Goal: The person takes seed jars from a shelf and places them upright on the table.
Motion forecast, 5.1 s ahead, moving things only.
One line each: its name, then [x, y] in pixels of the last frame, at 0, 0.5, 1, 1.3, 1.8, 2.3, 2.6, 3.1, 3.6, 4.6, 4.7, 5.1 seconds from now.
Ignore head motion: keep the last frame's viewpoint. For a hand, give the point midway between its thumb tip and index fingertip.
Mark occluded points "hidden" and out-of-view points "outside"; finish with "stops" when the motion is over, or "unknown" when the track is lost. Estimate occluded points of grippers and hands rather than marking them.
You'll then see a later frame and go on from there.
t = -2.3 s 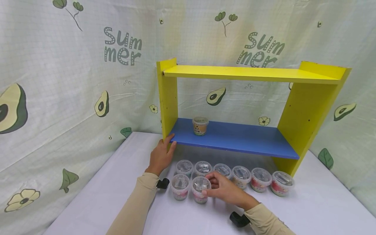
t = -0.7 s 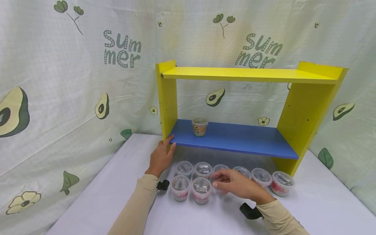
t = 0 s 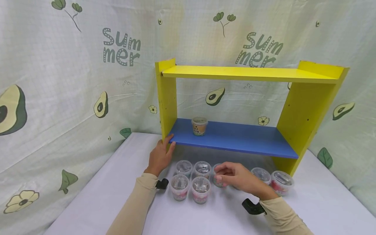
seed jar with yellow label: [199, 126] [199, 126] [199, 126] [199, 126] [199, 126] [199, 126] [199, 126] [199, 125] [200, 125] [206, 124] stops
right hand: [218, 176] [220, 162] [219, 145] [218, 133] [216, 128] [212, 124] [209, 123] [204, 119] [203, 120] [211, 118] stops

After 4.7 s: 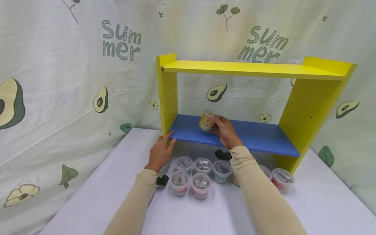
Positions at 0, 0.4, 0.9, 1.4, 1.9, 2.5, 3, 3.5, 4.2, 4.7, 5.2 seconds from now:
seed jar with yellow label: [207, 121] [208, 123] [219, 130] [221, 137] [222, 147] [225, 157] [226, 166] [227, 174] [228, 183] [226, 189] [226, 189]
right hand: [213, 115] [213, 118] [223, 125] [225, 133] [226, 144] [230, 153] [231, 161] [231, 170] [231, 178] [229, 185] [230, 185]

